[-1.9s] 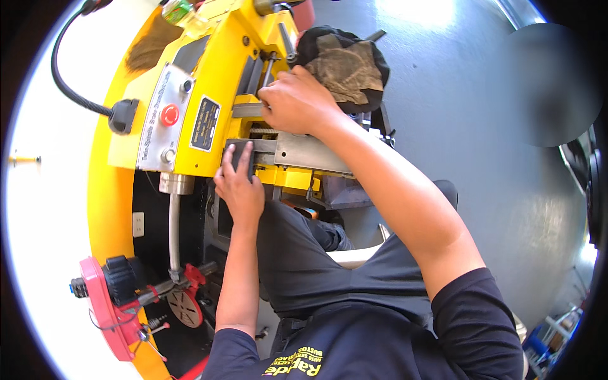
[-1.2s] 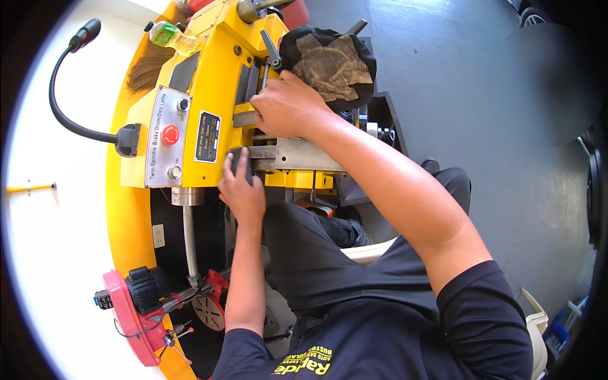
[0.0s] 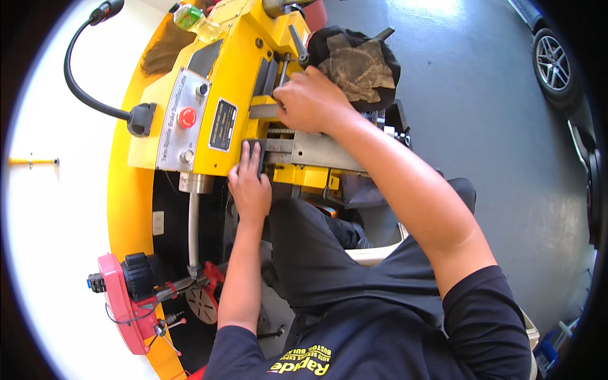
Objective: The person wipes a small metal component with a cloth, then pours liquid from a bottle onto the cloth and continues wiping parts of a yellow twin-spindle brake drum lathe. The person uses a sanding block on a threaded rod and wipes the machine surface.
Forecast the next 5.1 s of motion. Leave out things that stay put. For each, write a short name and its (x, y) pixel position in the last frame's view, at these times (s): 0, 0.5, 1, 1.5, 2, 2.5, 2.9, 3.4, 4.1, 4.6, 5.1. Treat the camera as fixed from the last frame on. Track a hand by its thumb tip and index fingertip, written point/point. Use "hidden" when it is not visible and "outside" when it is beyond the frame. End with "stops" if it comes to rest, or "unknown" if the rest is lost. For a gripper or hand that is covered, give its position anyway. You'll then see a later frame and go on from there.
dark gray sandpaper piece: (254, 156) (257, 161) (255, 158) (257, 156) (256, 154) (260, 156) (269, 152) (271, 151) (260, 151) (261, 153) (263, 155)
left hand: (258, 175)/(255, 146) (256, 177)/(254, 147) (259, 177)/(254, 147) (259, 177)/(253, 148) (262, 170)/(251, 141) (267, 171)/(255, 143) (278, 173)/(265, 145) (278, 172)/(268, 143) (267, 171)/(254, 141) (273, 174)/(256, 145) (271, 175)/(259, 148)

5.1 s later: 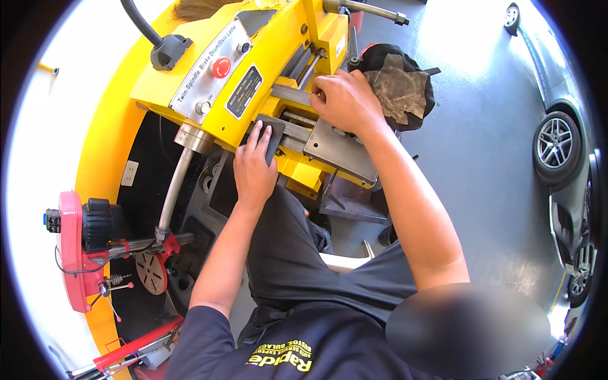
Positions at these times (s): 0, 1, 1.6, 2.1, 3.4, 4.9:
dark gray sandpaper piece: (269, 136) (262, 134) (283, 139) (286, 142) (295, 129) (287, 130)
left hand: (269, 158)/(268, 127) (259, 147)/(263, 118) (274, 159)/(282, 127) (286, 166)/(301, 135) (294, 153)/(312, 125) (281, 154)/(300, 128)

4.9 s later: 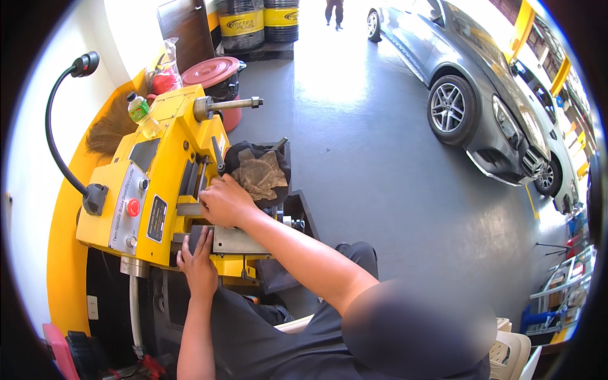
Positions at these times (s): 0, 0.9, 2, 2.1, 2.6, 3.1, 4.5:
dark gray sandpaper piece: (199, 239) (187, 244) (184, 244) (207, 249) (188, 244) (201, 264) (215, 240)
left hand: (203, 261)/(208, 235) (199, 258)/(195, 233) (196, 256)/(190, 233) (216, 266)/(212, 241) (200, 258)/(196, 235) (193, 275)/(194, 257) (205, 249)/(202, 255)
right hand: (205, 206)/(210, 206) (207, 206)/(213, 203) (207, 206)/(212, 202) (206, 207)/(212, 203) (209, 205)/(213, 202) (200, 238)/(202, 226) (192, 239)/(193, 222)

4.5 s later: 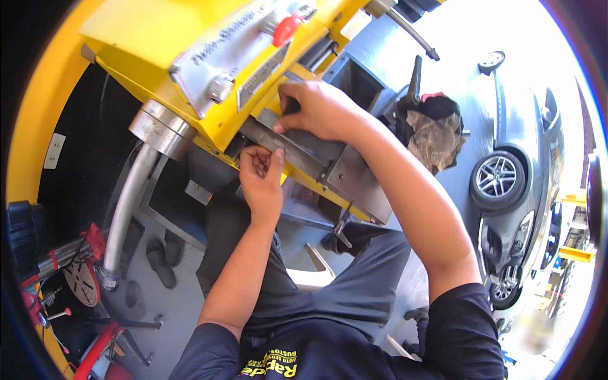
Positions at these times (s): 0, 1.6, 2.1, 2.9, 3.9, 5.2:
dark gray sandpaper piece: (310, 151) (302, 149) (285, 134) (310, 142) (313, 151) (278, 141)
right hand: (277, 127)/(291, 107) (266, 122)/(287, 110) (261, 106)/(280, 97) (271, 113)/(292, 102) (278, 121)/(301, 113) (251, 109)/(276, 97)

